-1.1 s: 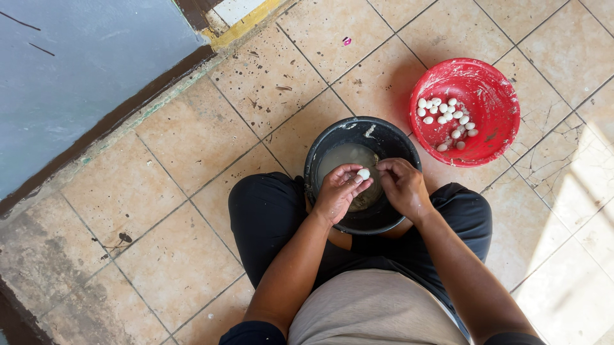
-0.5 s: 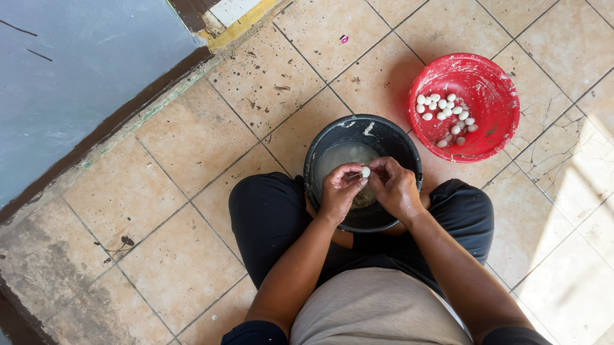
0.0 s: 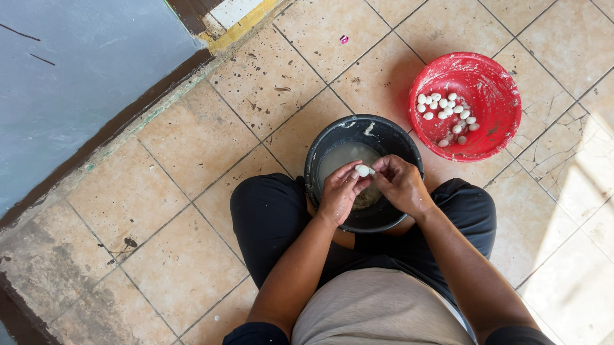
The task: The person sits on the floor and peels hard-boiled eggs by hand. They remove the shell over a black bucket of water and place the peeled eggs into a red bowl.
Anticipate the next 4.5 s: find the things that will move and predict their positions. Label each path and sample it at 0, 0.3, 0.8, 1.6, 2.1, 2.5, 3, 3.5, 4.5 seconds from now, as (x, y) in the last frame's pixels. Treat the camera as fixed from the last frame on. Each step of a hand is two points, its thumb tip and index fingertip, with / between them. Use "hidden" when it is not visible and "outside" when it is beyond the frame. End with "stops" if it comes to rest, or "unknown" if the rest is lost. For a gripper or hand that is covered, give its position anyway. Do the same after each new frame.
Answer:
small white peeled egg: (363, 171) (360, 174) (362, 174) (365, 175) (362, 176) (364, 179) (366, 181) (369, 184) (353, 176)
left hand: (357, 174)/(362, 163) (360, 176)/(363, 165) (361, 179)/(361, 167) (362, 179)/(365, 167) (361, 179)/(364, 168) (369, 186)/(367, 170) (369, 187)/(372, 173) (372, 188)/(376, 177) (353, 179)/(357, 171)
right hand: (376, 175)/(376, 168) (380, 177)/(377, 172) (370, 177)/(370, 170) (374, 176)/(374, 171) (391, 168)/(390, 163) (374, 181)/(372, 173) (375, 181)/(376, 172) (377, 183)/(379, 174) (383, 177)/(385, 169)

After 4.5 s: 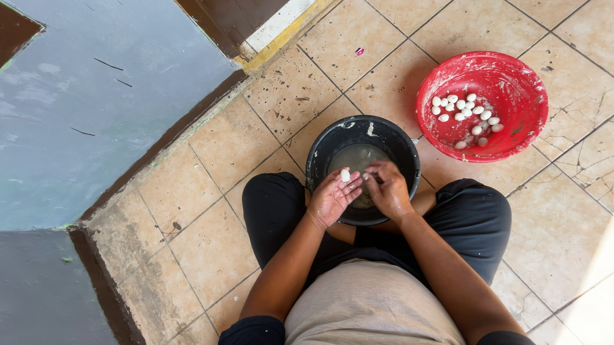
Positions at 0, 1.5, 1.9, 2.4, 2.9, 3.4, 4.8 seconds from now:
small white peeled egg: (345, 175) (417, 134) stops
speckled quail egg: hidden hidden (348, 200) (352, 188) stops
left hand: (341, 177)/(348, 171) (340, 173)/(345, 160) (341, 175)/(342, 164) (354, 191)/(356, 182) (351, 188)/(352, 183) (346, 187)/(351, 180) (345, 189)/(351, 180)
right hand: (366, 176)/(369, 169) (371, 232)/(368, 225) (346, 208)/(348, 195) (359, 186)/(356, 181) (355, 187)/(356, 184) (359, 189)/(359, 185) (369, 180)/(364, 175)

